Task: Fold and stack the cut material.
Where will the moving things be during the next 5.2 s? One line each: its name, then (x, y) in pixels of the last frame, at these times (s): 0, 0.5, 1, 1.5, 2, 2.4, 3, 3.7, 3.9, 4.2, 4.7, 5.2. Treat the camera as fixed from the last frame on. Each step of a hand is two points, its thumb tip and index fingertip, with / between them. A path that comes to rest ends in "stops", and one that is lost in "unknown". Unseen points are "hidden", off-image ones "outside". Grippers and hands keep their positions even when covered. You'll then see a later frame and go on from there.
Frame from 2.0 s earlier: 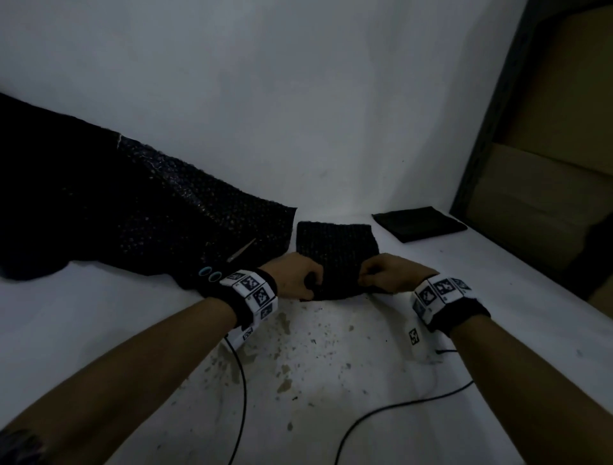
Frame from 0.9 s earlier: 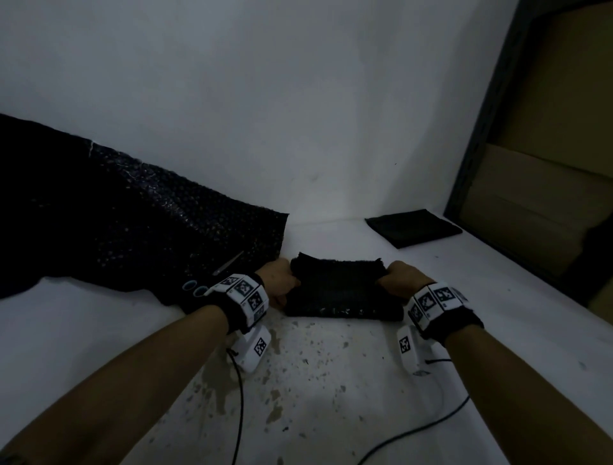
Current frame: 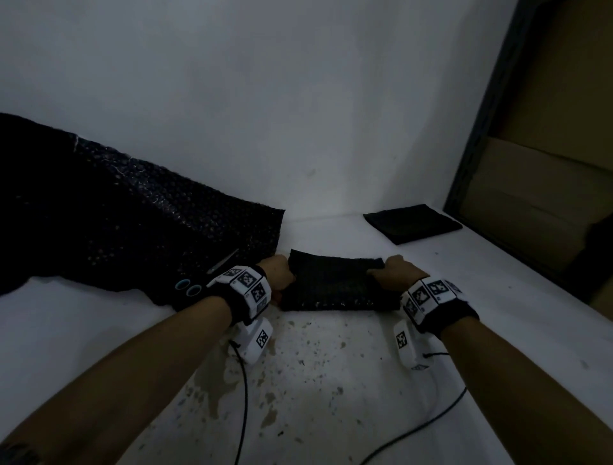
small black mesh piece: (337, 283) (332, 284) (341, 286) (339, 282) (361, 232) (399, 212) (410, 223) (398, 225) (395, 224) (395, 225) (397, 227) (396, 222)
left hand: (290, 276)/(288, 282) (307, 284)/(289, 241) (311, 309)/(314, 269) (315, 310)/(314, 268) (358, 249)/(321, 242) (388, 225)/(380, 215) (400, 233)/(370, 202) (393, 245)/(385, 225) (401, 237)/(379, 227) (394, 239)/(376, 229) (392, 245)/(378, 228) (400, 251)/(392, 229)
right hand: (371, 267)/(395, 262) (330, 309)/(332, 271) (370, 311)/(375, 269) (367, 282)/(389, 282) (397, 226)/(396, 220) (435, 212)/(435, 214) (428, 222)/(440, 229) (424, 228)/(430, 228) (418, 230)/(430, 223) (411, 230)/(428, 229) (408, 232)/(427, 219) (404, 239)/(412, 221)

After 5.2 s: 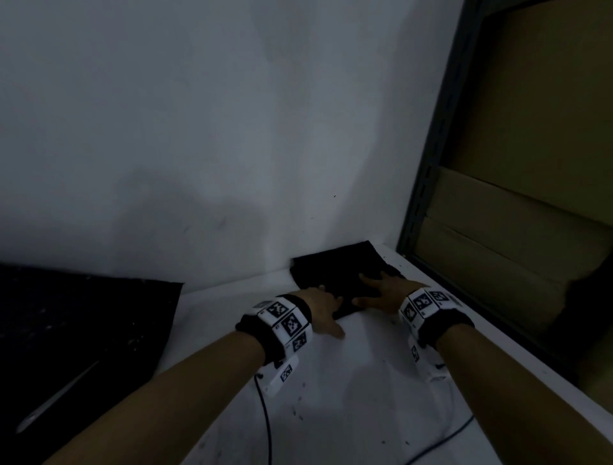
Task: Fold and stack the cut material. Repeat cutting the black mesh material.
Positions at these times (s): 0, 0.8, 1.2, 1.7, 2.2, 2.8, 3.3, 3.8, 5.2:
black mesh roll with loose sheet: (67, 336) (67, 336) (67, 336) outside outside outside outside outside outside
scissors with blue and black handles: (34, 415) (34, 415) (34, 415) (25, 429) (34, 438) outside outside outside (99, 382)
left hand: (347, 329)/(336, 291) (199, 327)/(181, 336) outside outside outside outside outside outside (68, 407)/(82, 451)
right hand: (353, 302)/(362, 273) (258, 308)/(275, 308) (54, 450)/(83, 419) (83, 462)/outside (197, 451)/(195, 426) (129, 379)/(148, 319) (137, 410)/(204, 319) (78, 429)/(149, 346) outside/(183, 377)

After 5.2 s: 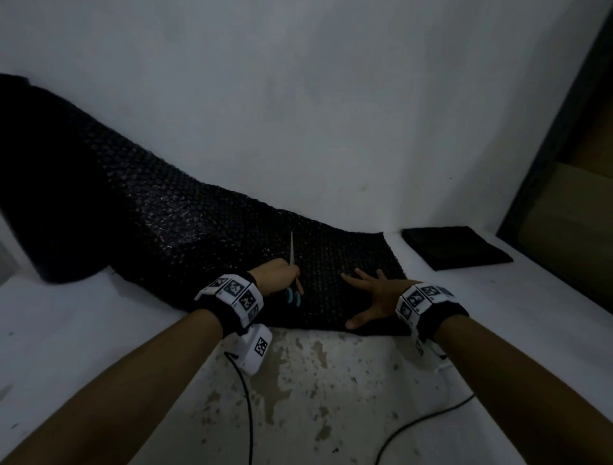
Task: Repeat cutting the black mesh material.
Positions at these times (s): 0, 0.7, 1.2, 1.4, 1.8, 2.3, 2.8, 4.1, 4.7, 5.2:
black mesh roll with loose sheet: (172, 228) (176, 237) stops
scissors with blue and black handles: (292, 269) (318, 262) (337, 303) (338, 302) (345, 308) (336, 342) (337, 349) (324, 341) (322, 329) (320, 327)
left hand: (295, 268)/(299, 293) (322, 263)/(319, 279) (305, 327)/(306, 325) (305, 343)/(304, 329) (309, 329)/(307, 321) (311, 319)/(310, 313) (309, 319)/(307, 320) stops
right hand: (347, 327)/(343, 276) (326, 292)/(330, 283) (333, 318)/(336, 329) (336, 314)/(337, 322) (347, 325)/(341, 329) (345, 350)/(337, 365) (343, 360)/(335, 379) (324, 355)/(316, 366) (323, 340)/(311, 349) (321, 334)/(308, 342)

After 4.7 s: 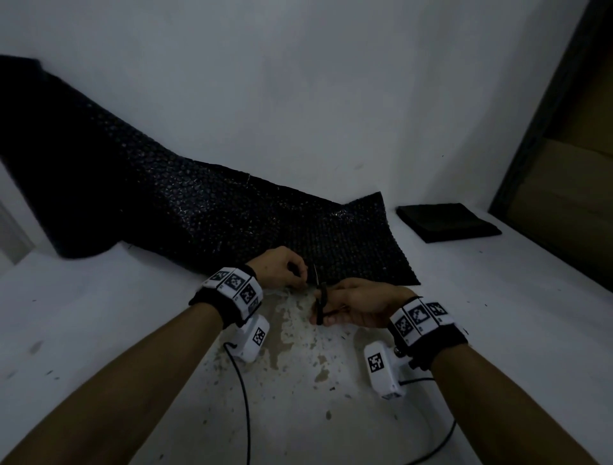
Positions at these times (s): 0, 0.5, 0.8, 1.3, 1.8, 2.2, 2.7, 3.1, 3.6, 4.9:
scissors with blue and black handles: (319, 290) (318, 289) (318, 292) (316, 284) (313, 278) (316, 285) (314, 276) (313, 273) (312, 271) (314, 265)
left hand: (306, 286)/(303, 286) (306, 285)/(303, 285) (305, 283)/(301, 287) (304, 280)/(303, 282) (305, 282)/(302, 282) (303, 284)/(299, 283) (302, 282)/(298, 283) (298, 281)/(296, 281) (297, 280)/(294, 281) (294, 282)/(290, 280)
right hand: (321, 300)/(309, 308) (318, 294)/(307, 303) (316, 299)/(309, 308) (308, 278)/(306, 300) (304, 275)/(302, 296) (311, 284)/(308, 298) (305, 268)/(301, 289) (307, 270)/(302, 289) (302, 265)/(300, 285) (302, 262)/(310, 283)

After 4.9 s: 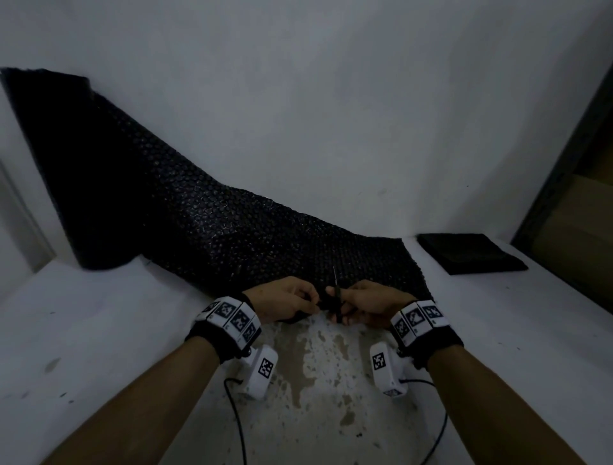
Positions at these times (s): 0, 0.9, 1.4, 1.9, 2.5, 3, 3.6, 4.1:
scissors with blue and black handles: (337, 292) (338, 287) (338, 288) (340, 288) (336, 283) (334, 277) (335, 280) (332, 274)
left hand: (318, 310)/(314, 308) (314, 304)/(309, 304) (314, 303)/(309, 302) (317, 282)/(317, 262) (322, 300)/(320, 269) (320, 300)/(319, 268) (321, 303)/(317, 271) (319, 303)/(317, 276)
right hand: (325, 288)/(331, 310) (328, 285)/(332, 302) (333, 290)/(332, 302) (332, 289)/(334, 305) (329, 278)/(330, 302) (324, 274)/(327, 296) (328, 278)/(330, 300) (323, 271)/(327, 289)

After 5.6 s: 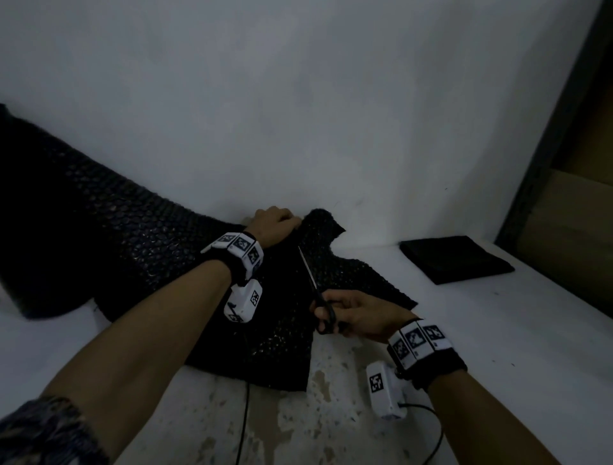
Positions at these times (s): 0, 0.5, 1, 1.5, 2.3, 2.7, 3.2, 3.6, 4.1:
black mesh roll with loose sheet: (158, 257) (154, 253) (144, 252) (140, 252) (141, 248) (140, 250) (142, 251) (140, 253) (142, 258)
scissors with blue and black handles: (317, 290) (327, 292) (317, 275) (316, 275) (312, 262) (310, 264) (312, 262) (309, 261) (307, 259)
left hand: (302, 221)/(296, 227) (297, 211)/(293, 220) (281, 208)/(290, 214) (286, 215)/(292, 219) (291, 218)/(288, 220) (290, 221)/(289, 227) (293, 228)/(291, 234) (286, 230)/(293, 232) (289, 232)/(291, 242)
right hand: (317, 311)/(314, 313) (328, 316)/(322, 318) (320, 288)/(314, 298) (318, 295)/(312, 298) (314, 281)/(303, 285) (309, 285)/(305, 289) (311, 279)/(306, 282) (309, 279)/(300, 280) (307, 277)/(300, 281)

